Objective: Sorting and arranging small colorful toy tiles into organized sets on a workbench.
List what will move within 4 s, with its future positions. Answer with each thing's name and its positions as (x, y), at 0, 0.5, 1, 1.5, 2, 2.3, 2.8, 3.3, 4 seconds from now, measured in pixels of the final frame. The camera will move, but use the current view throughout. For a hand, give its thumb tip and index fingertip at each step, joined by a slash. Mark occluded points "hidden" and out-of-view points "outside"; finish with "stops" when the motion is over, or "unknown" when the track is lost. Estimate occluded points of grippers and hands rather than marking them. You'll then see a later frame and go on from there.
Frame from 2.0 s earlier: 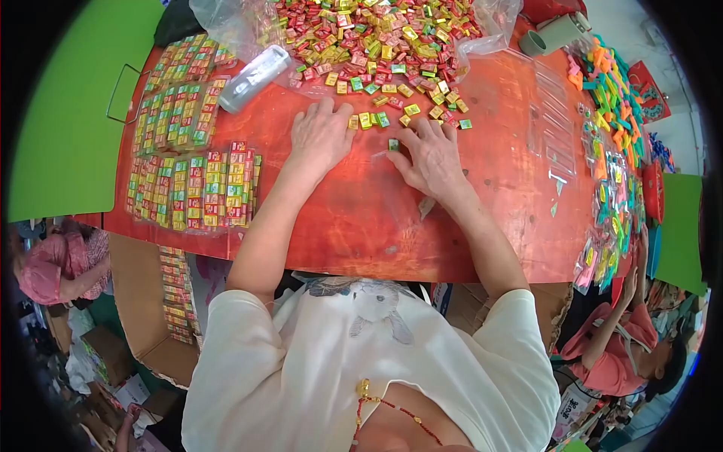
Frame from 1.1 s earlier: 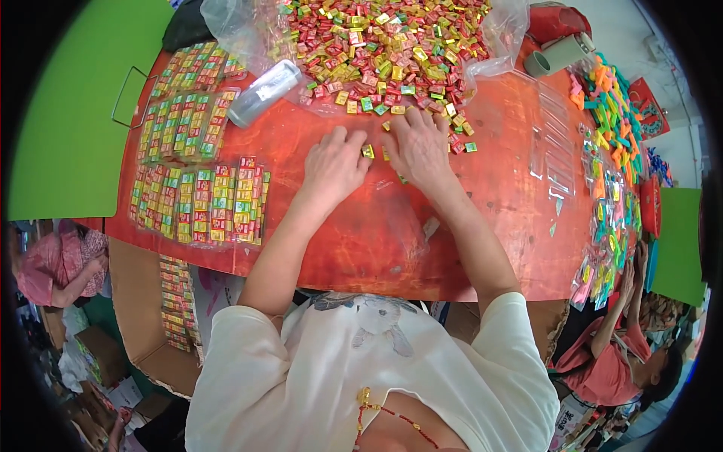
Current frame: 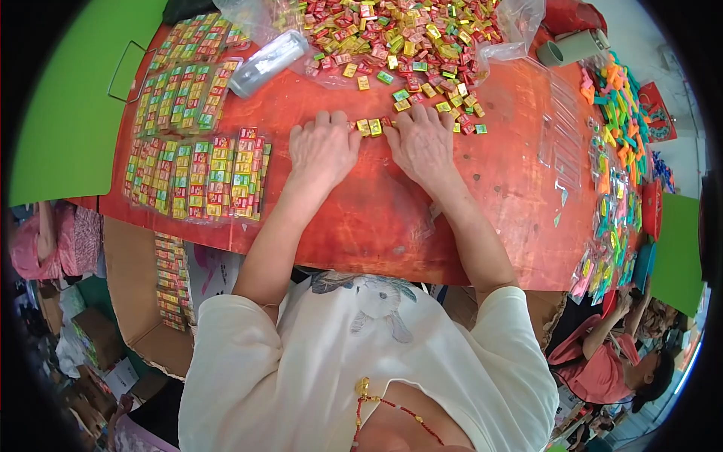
clear plastic tray: (409, 212) (409, 212) (409, 212) (409, 212) (409, 212) (409, 212) (409, 212) (409, 212) (410, 194)
green toy tile: hidden hidden hidden (394, 94) (390, 104) (408, 115) (400, 122) hidden hidden
yellow toy tile: (363, 82) (363, 82) (363, 82) (363, 83) (349, 88) (330, 133) hidden hidden hidden
left hand: (353, 133)/(335, 126) (347, 142)/(344, 123) (361, 125)/(358, 95) (359, 89)/(350, 76) (347, 90)/(338, 82) (327, 139)/(318, 128) (348, 145)/(343, 111) (364, 141)/(369, 122) (391, 183)/(409, 179)
right hand: (391, 128)/(401, 125) (391, 133)/(391, 115) (403, 134)/(400, 115) (396, 98)/(402, 89) (396, 111)/(389, 95) (414, 120)/(407, 105) (398, 133)/(390, 107) (399, 137)/(386, 118) (412, 215)/(418, 200)

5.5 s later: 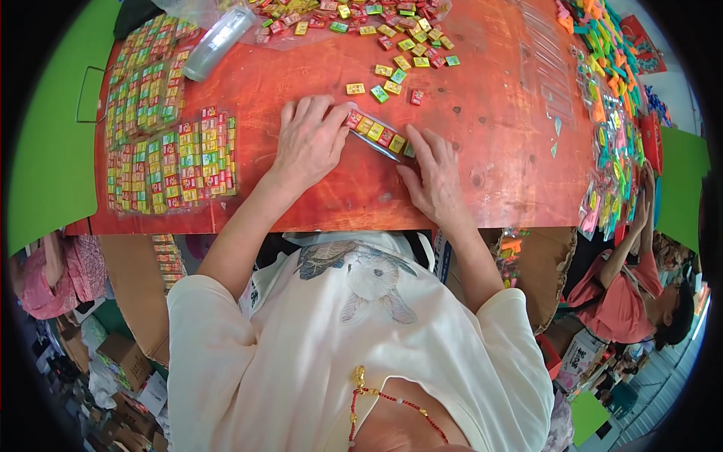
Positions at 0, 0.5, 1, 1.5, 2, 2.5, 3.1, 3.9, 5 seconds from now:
clear plastic tray: (378, 136) (390, 139) (389, 138) (389, 138) (394, 147) (394, 163) (418, 141) (422, 136) (417, 142)
yellow toy tile: (375, 132) (393, 138) (392, 137) hidden hidden hidden hidden hidden hidden
yellow toy tile: (364, 125) (381, 138) (381, 138) hidden hidden hidden hidden hidden hidden
red toy tile: (354, 119) (368, 139) (368, 138) (376, 135) hidden hidden hidden hidden hidden
red toy tile: (385, 138) (404, 138) (404, 137) hidden hidden hidden hidden hidden hidden
yellow toy tile: (396, 144) (417, 138) hidden hidden hidden hidden hidden hidden hidden
green toy tile: (409, 149) (427, 138) hidden hidden hidden hidden (429, 118) (442, 114) hidden
yellow toy tile: (355, 88) (355, 88) (355, 107) (361, 137) (384, 146) (389, 159) (439, 147) (433, 142) (422, 141)
left hand: (341, 130)/(347, 103) (351, 157)/(355, 130) (352, 115)/(348, 104) (355, 147)/(355, 133) (374, 154)/(376, 138) (386, 193)/(371, 157) (404, 189)/(413, 154) (395, 183)/(401, 158) (400, 172)/(406, 143)
right hand: (404, 169)/(410, 128) (426, 161)/(432, 131) (405, 153)/(409, 123) (386, 161)/(382, 137) (386, 159)/(391, 137) (400, 159)/(399, 149) (445, 150)/(444, 143) (438, 144)/(442, 138) (429, 139)/(426, 132)

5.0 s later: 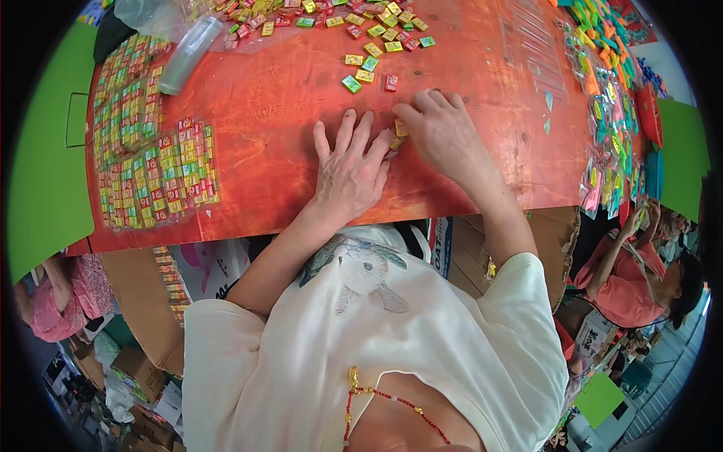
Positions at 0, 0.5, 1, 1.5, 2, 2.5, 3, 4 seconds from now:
clear plastic tray: (400, 130) (406, 121) (411, 120) (406, 124) (410, 122) (398, 127) (179, 92) hidden
left hand: (384, 162)/(387, 132) (394, 155)/(395, 116) (389, 151)/(389, 113) (364, 139)/(359, 101) (397, 155)/(393, 108) (381, 153)/(385, 120) (188, 112)/(171, 94) (136, 94)/(127, 78)
right hand: (409, 125)/(405, 118) (414, 129)/(412, 117) (417, 147)/(406, 126) (413, 140)/(403, 122) (434, 128)/(436, 106) (418, 142)/(413, 119) (421, 139)/(414, 121) (416, 118)/(418, 95)

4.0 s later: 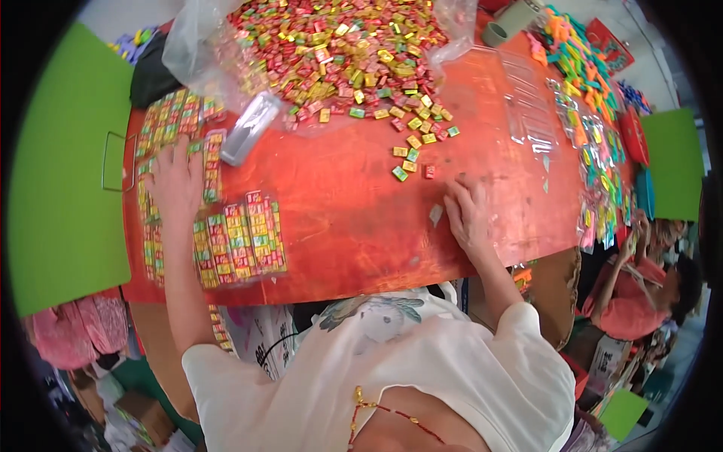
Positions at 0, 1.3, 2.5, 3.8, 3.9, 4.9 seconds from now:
clear plastic tray: hidden hidden (521, 242) (434, 250) stops
left hand: (195, 156)/(184, 136) (404, 146)/(404, 113) (420, 181)/(423, 151) (365, 139)/(376, 122) (363, 139)/(374, 121) (357, 137)/(365, 118)
right hand: (447, 199)/(449, 180) (529, 137)/(543, 119) (456, 219)/(468, 189) (414, 133)/(410, 122) (416, 135)/(412, 122) (412, 147)/(411, 135)

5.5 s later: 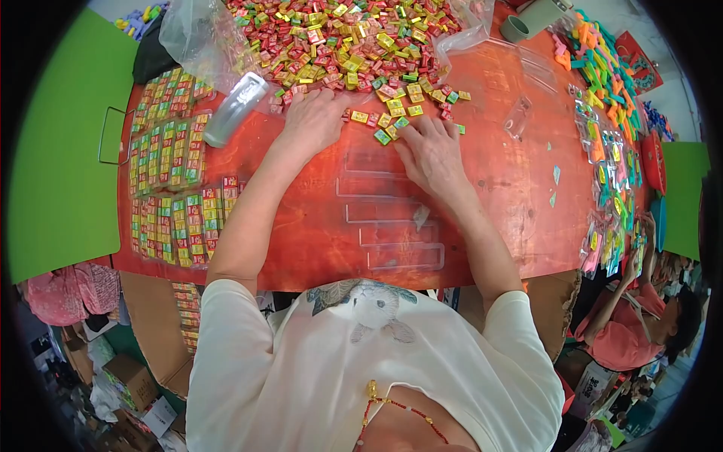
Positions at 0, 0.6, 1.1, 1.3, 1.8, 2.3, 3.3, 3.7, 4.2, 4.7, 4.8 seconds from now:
left hand: (339, 119)/(341, 106) (351, 123)/(347, 106) (368, 126)/(367, 107) (365, 126)/(365, 110) (367, 122)/(369, 109) (374, 126)/(378, 111) (385, 129)/(380, 111) (377, 126)/(374, 105) (340, 144)/(336, 101) (330, 140)/(338, 101) (329, 140)/(336, 99)
right hand: (399, 146)/(401, 135) (385, 121)/(392, 109) (395, 127)/(397, 118) (393, 125)/(396, 118) (391, 126)/(395, 118) (396, 126)/(404, 115) (401, 115)/(402, 106) (399, 120)/(400, 110) (396, 121)/(389, 104) (390, 126)/(382, 106) (390, 126)/(382, 105)

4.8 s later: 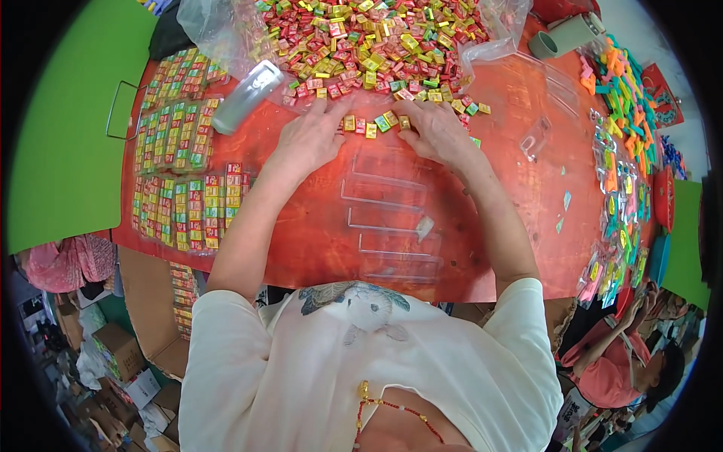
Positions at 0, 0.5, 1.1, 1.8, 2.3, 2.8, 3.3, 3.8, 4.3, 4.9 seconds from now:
left hand: (339, 137)/(350, 96) (345, 142)/(347, 101) (327, 146)/(315, 123) (327, 137)/(308, 130) (333, 146)/(334, 120) (349, 142)/(341, 120) (346, 145)/(338, 118) (341, 142)/(343, 105) (358, 138)/(358, 116) (350, 138)/(356, 103)
right hand: (404, 130)/(397, 108) (395, 140)/(392, 116) (384, 136)/(388, 115) (361, 135)/(352, 117) (372, 140)/(366, 117) (376, 133)/(361, 117) (388, 135)/(372, 110) (391, 132)/(389, 117) (383, 143)/(390, 125) (385, 127)/(390, 112)

